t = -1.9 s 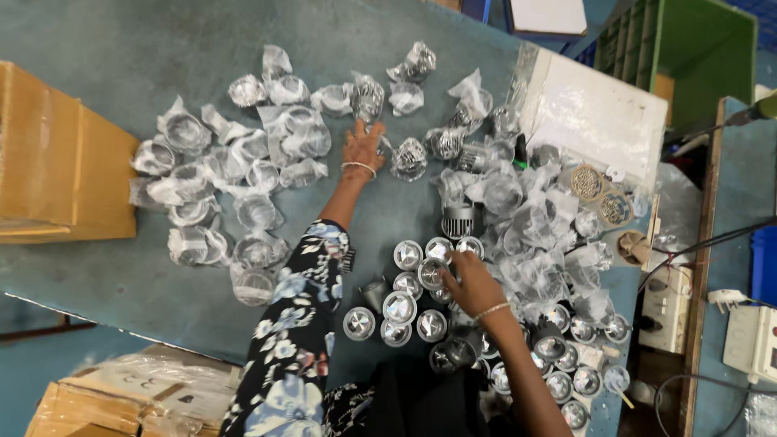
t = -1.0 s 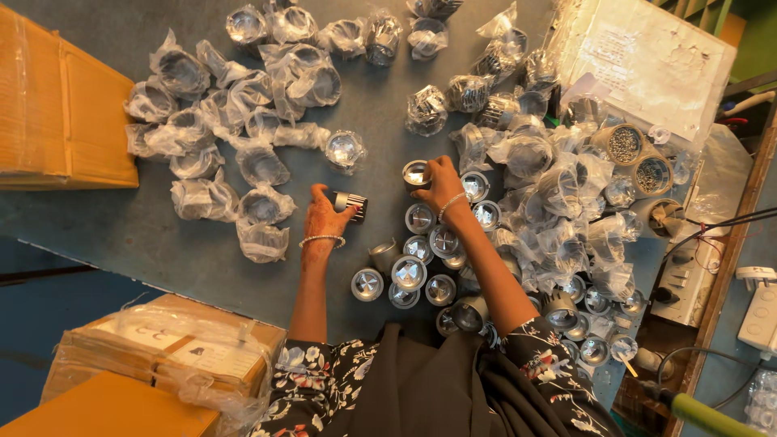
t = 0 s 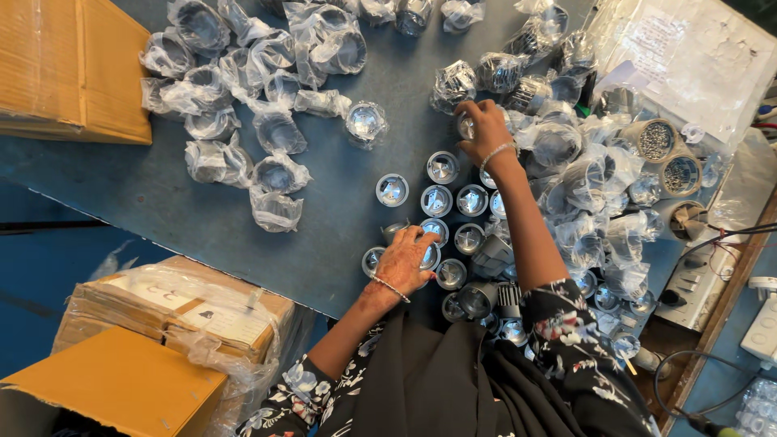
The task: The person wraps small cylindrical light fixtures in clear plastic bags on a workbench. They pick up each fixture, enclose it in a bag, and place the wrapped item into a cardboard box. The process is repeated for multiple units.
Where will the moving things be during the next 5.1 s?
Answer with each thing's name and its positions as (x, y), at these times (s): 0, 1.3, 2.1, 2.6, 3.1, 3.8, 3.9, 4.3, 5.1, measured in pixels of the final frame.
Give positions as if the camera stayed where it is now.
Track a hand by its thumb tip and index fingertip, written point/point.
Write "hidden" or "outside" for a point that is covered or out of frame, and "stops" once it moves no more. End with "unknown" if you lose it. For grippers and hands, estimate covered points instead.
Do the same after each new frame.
bare cylindrical light fixture: (425, 255) (369, 218) stops
bare cylindrical light fixture: hidden (476, 300) (476, 300) (476, 288) (477, 276) (332, 154) stops
bare cylindrical light fixture: (510, 299) (508, 299) (509, 294) (515, 290) (523, 274) (405, 153) stops
left hand: (437, 280)/(439, 238) (390, 216)/(368, 180) (463, 286)/(509, 255) (472, 288)/(491, 274) (459, 252)/(471, 247) (351, 162)/(354, 148) (359, 165)/(359, 148) outside outside
right hand: (459, 147)/(455, 109) (506, 299)/(508, 272) (519, 292)/(522, 272) (523, 284)/(528, 271) (533, 268)/(536, 256) (399, 140)/(398, 127) (397, 135)/(398, 124) (420, 84)/(435, 13) (394, 34)/outside

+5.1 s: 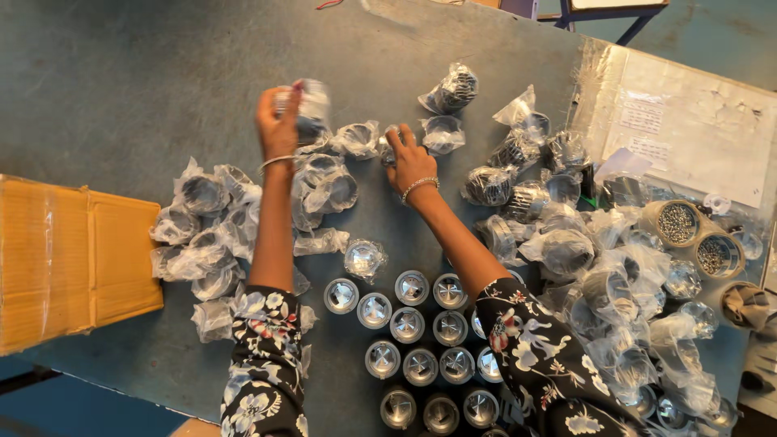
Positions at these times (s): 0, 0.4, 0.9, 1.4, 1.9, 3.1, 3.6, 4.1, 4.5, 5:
bagged light fixture: (303, 109) (362, 109) (434, 108) (358, 241) (361, 429) (395, 371) (386, 372) (400, 353) (406, 358) (409, 366)
bagged finned light fixture: (455, 89) (455, 89) (456, 90) (397, 183) (403, 376) (420, 384) (421, 399) (432, 376) (443, 376) (443, 376)
bagged finned light fixture: (392, 146) (392, 160) (391, 160) (436, 237) (501, 345) (441, 390) (419, 433) (443, 426) (463, 421) (463, 421)
plastic-wrapped round fixture: (442, 134) (442, 134) (442, 134) (442, 134) (442, 134) (442, 134) (442, 134) (442, 134) (442, 134) (421, 138)
left hand: (305, 68)/(298, 77) (459, 88)/(441, 57) (474, 69)/(467, 72) (344, 221)/(345, 197) (341, 417)/(361, 381) (387, 352)/(395, 343) (388, 386)/(381, 388) (417, 386)/(378, 356) (420, 379)/(391, 348) (416, 376)/(395, 358)
right hand: (383, 165)/(384, 123) (389, 178)/(387, 129) (381, 182)/(374, 133) (405, 192)/(391, 153) (485, 349)/(472, 289) (445, 355)/(420, 350) (421, 390)/(448, 359) (422, 392)/(450, 356) (468, 227)/(484, 197) (402, 145)/(403, 112)

